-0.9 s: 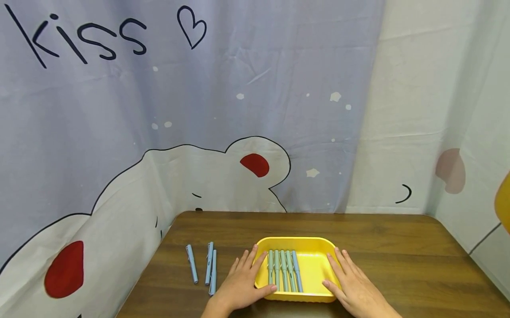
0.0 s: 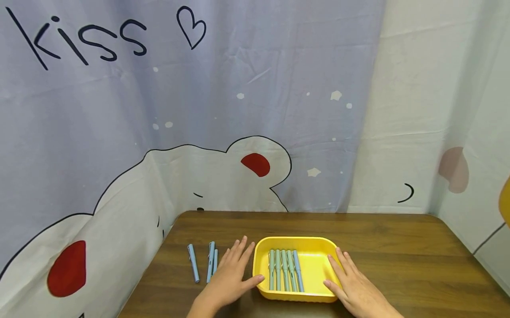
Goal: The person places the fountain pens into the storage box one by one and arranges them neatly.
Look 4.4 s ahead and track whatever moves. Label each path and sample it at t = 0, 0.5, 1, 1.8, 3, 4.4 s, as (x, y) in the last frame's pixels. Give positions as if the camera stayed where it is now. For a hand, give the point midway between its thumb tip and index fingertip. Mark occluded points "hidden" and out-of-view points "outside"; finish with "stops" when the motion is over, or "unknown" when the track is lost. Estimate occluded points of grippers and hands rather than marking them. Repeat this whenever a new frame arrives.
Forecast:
light blue fountain pen: (194, 263) (194, 263) (194, 263) (194, 263) (194, 262) (200, 251)
left hand: (256, 256) (235, 250) (214, 247) (196, 249) (192, 258) (201, 244)

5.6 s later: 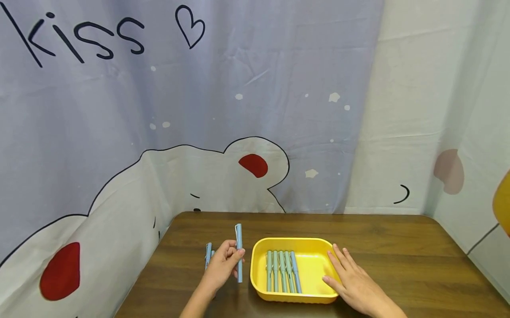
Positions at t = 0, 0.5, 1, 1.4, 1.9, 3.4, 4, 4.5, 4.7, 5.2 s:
light blue fountain pen: (239, 253) (246, 253) (264, 253) (279, 256) (292, 256) (315, 265) (321, 268) stops
left hand: (240, 246) (248, 244) (267, 246) (279, 246) (290, 245) (312, 255) (320, 262) (321, 266) (321, 268) (318, 271)

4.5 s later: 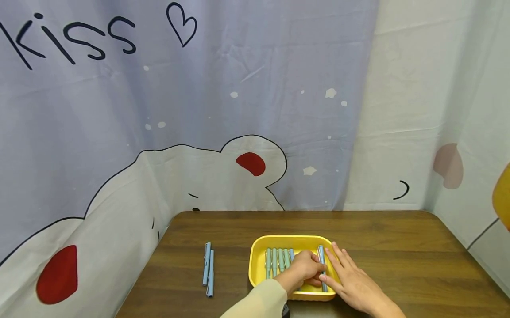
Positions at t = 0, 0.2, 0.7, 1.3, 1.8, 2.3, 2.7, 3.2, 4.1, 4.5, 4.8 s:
left hand: (320, 264) (320, 266) (317, 269) (312, 265) (293, 254) (262, 248) (240, 245) (223, 246) (206, 249) stops

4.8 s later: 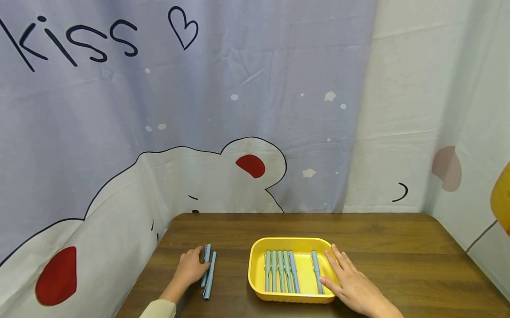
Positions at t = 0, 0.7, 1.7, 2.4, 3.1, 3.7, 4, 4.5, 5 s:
light blue fountain pen: (206, 265) (203, 260) (201, 255) (213, 254) (232, 255) (252, 253) (261, 254) (275, 256) (287, 258)
left hand: (203, 253) (203, 256) (201, 247) (214, 246) (234, 247) (254, 245) (261, 246) (276, 247) (286, 250)

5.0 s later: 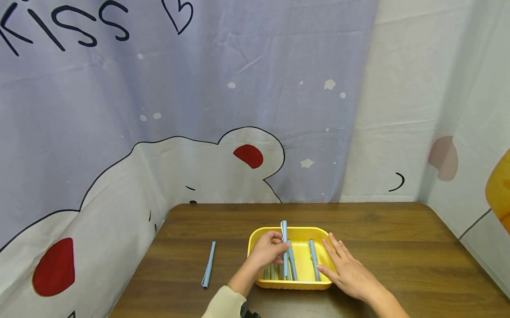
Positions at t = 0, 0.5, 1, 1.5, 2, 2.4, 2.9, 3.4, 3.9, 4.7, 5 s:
light blue fountain pen: (285, 248) (297, 251) (304, 255) (305, 257) (306, 259) stops
left hand: (285, 240) (296, 243) (303, 250) (305, 256) (305, 260) (307, 261) (306, 263) (305, 261) (293, 241) (252, 232) (236, 232)

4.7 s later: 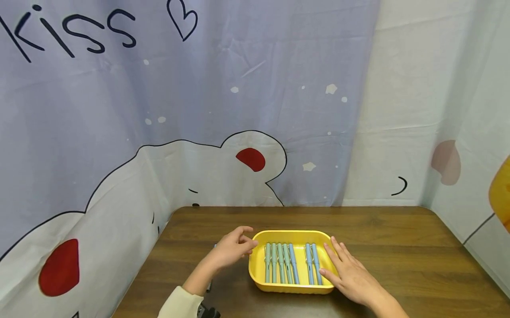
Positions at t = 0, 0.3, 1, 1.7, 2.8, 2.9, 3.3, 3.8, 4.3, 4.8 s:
light blue fountain pen: (211, 267) (211, 267) (211, 267) (209, 268) (214, 257) (217, 256) (226, 248) (235, 247) (258, 242) (269, 255)
left hand: (254, 235) (238, 235) (213, 244) (208, 262) (217, 254) (219, 253) (228, 246) (236, 241) (258, 239) (272, 247)

